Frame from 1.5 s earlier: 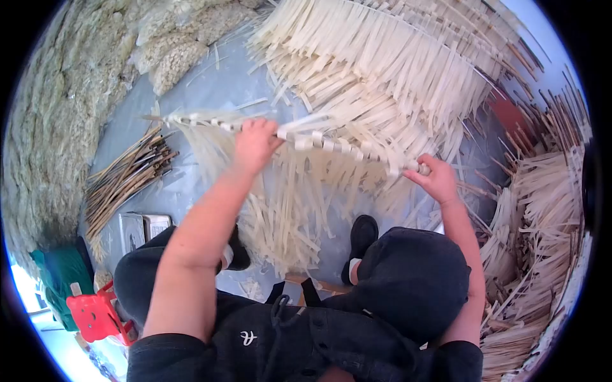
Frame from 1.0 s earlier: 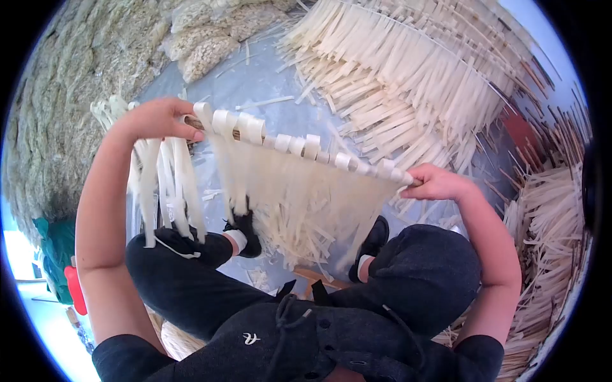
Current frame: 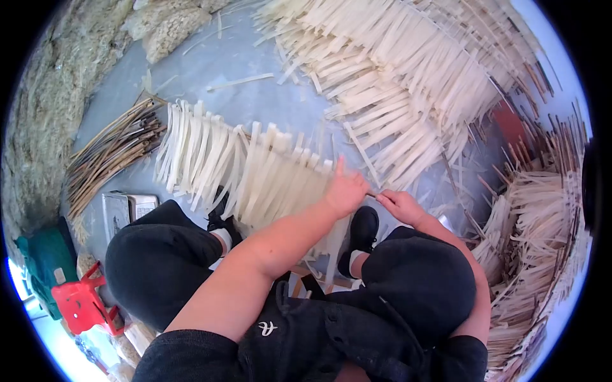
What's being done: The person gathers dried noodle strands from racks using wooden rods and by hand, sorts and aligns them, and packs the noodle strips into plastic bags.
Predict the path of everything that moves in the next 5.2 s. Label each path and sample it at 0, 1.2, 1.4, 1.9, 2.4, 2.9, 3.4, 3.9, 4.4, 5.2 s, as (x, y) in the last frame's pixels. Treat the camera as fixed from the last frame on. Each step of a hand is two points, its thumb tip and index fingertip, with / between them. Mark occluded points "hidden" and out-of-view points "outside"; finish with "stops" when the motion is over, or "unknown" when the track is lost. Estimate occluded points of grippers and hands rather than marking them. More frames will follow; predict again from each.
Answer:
wooden rod: (268, 150) (261, 160) (282, 160) (284, 192) (303, 207) (317, 201) (316, 201) (323, 227) (335, 213) (302, 196)
bunch of dried noodle strips: (253, 177) (221, 164) (230, 156) (224, 156) (236, 172) (249, 165) (245, 166) (255, 180) (262, 170) (235, 165)
left hand: (359, 195)/(361, 188) (316, 209)/(315, 202) (327, 190)/(329, 176) (296, 192)/(301, 185) (314, 212)/(327, 200) (315, 197)/(323, 187) (312, 198)/(321, 176) (319, 221)/(337, 194) (324, 208)/(335, 194) (287, 184)/(295, 173)
right hand: (380, 200)/(380, 201) (351, 245)/(353, 257) (353, 234)/(356, 246) (333, 238)/(330, 259) (346, 263)/(343, 279) (379, 315)/(387, 316) (327, 234)/(334, 219) (340, 261)/(325, 256) (355, 263)/(364, 246) (335, 244)/(345, 232)

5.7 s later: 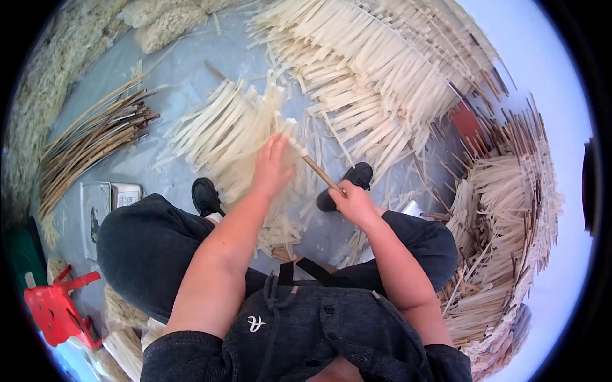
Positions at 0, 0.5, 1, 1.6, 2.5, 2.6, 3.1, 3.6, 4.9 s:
wooden rod: (308, 160) (299, 168) (304, 166) (308, 168) (305, 165) (305, 166) (304, 172) (301, 166) (294, 170)
bunch of dried noodle strips: (239, 138) (235, 140) (240, 138) (248, 135) (255, 139) (256, 139) (253, 141) (249, 142) (246, 150)
left hand: (294, 171)/(284, 137) (285, 164)/(262, 130) (282, 173)/(265, 160) (281, 165)/(273, 151) (267, 150)/(252, 131) (268, 147)/(253, 133) (263, 137)/(253, 124) (236, 120)/(224, 115) (211, 108)/(206, 98)
right hand: (333, 191)/(337, 192) (313, 184)/(315, 188) (317, 181)/(319, 184) (318, 183)/(321, 183) (318, 184)/(318, 184) (319, 184)/(319, 183) (318, 190)/(317, 189) (315, 183)/(310, 185) (312, 187)/(303, 192)

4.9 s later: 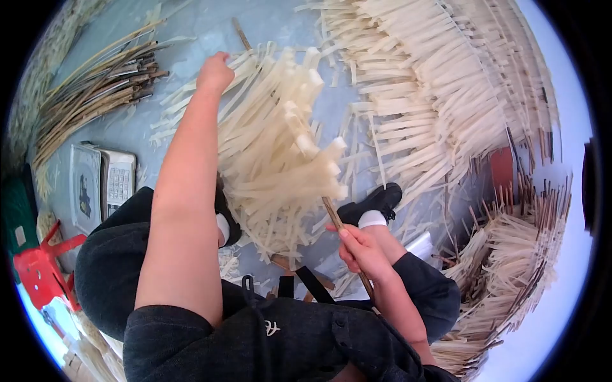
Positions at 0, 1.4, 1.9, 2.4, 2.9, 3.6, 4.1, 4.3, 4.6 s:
wooden rod: (326, 202) (335, 209) (333, 220) (398, 283) (505, 213) (95, 152) (77, 122) (93, 110) (68, 109)
bunch of dried noodle strips: (268, 138) (279, 175) (265, 155) (266, 148) (269, 158) stops
left hand: (233, 80)/(229, 63) (368, 221)/(375, 228) (321, 176)/(322, 171) (321, 163)/(322, 160) (444, 346)/(461, 309) (109, 93)/(121, 74) (140, 101)/(147, 96) (139, 97)/(144, 96) (90, 78)/(92, 82)
right hand: (343, 232)/(329, 231) (348, 227)/(336, 237) (357, 273)/(351, 282) outside (472, 378)/(478, 374) (362, 314)/(382, 293) (189, 189)/(175, 139) (332, 224)/(336, 194) (401, 259)/(403, 242)

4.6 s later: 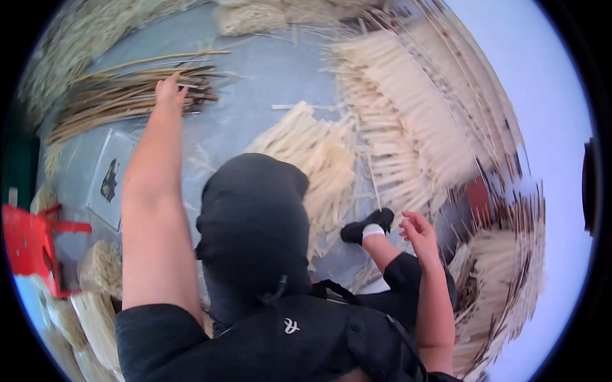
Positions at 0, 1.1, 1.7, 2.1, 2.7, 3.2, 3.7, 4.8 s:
bunch of dried noodle strips: (311, 158) (310, 170) (321, 185) (324, 179) (316, 188) (324, 192) (320, 204) (314, 202)
left hand: (176, 71)/(171, 76) (291, 134)/(277, 122) (326, 171)/(311, 174) (320, 161)/(303, 166) (309, 169)/(301, 172) (318, 177)/(307, 174) (318, 187)/(303, 182) (367, 173)/(363, 170)
right hand: (405, 223)/(403, 213) (337, 183)/(341, 187) (349, 174)/(350, 182) (350, 122)/(359, 119) (312, 143)/(318, 143) (344, 139)/(350, 136) (345, 201)/(350, 204) (439, 167)/(442, 177)

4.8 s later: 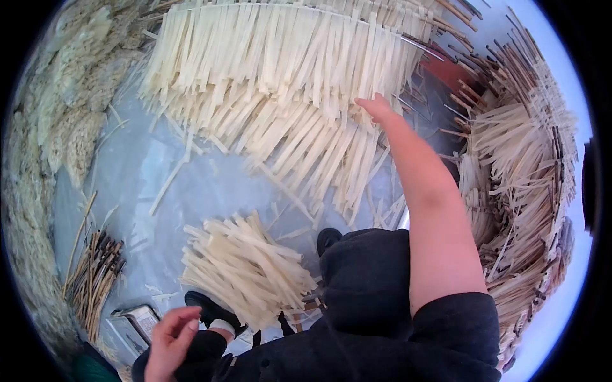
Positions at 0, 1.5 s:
metal rod draped with noodles: (282, 48) (274, 64)
left hand: (196, 323)/(196, 312) (209, 296)/(209, 288)
right hand: (354, 100)/(373, 101) (375, 66)/(395, 65)

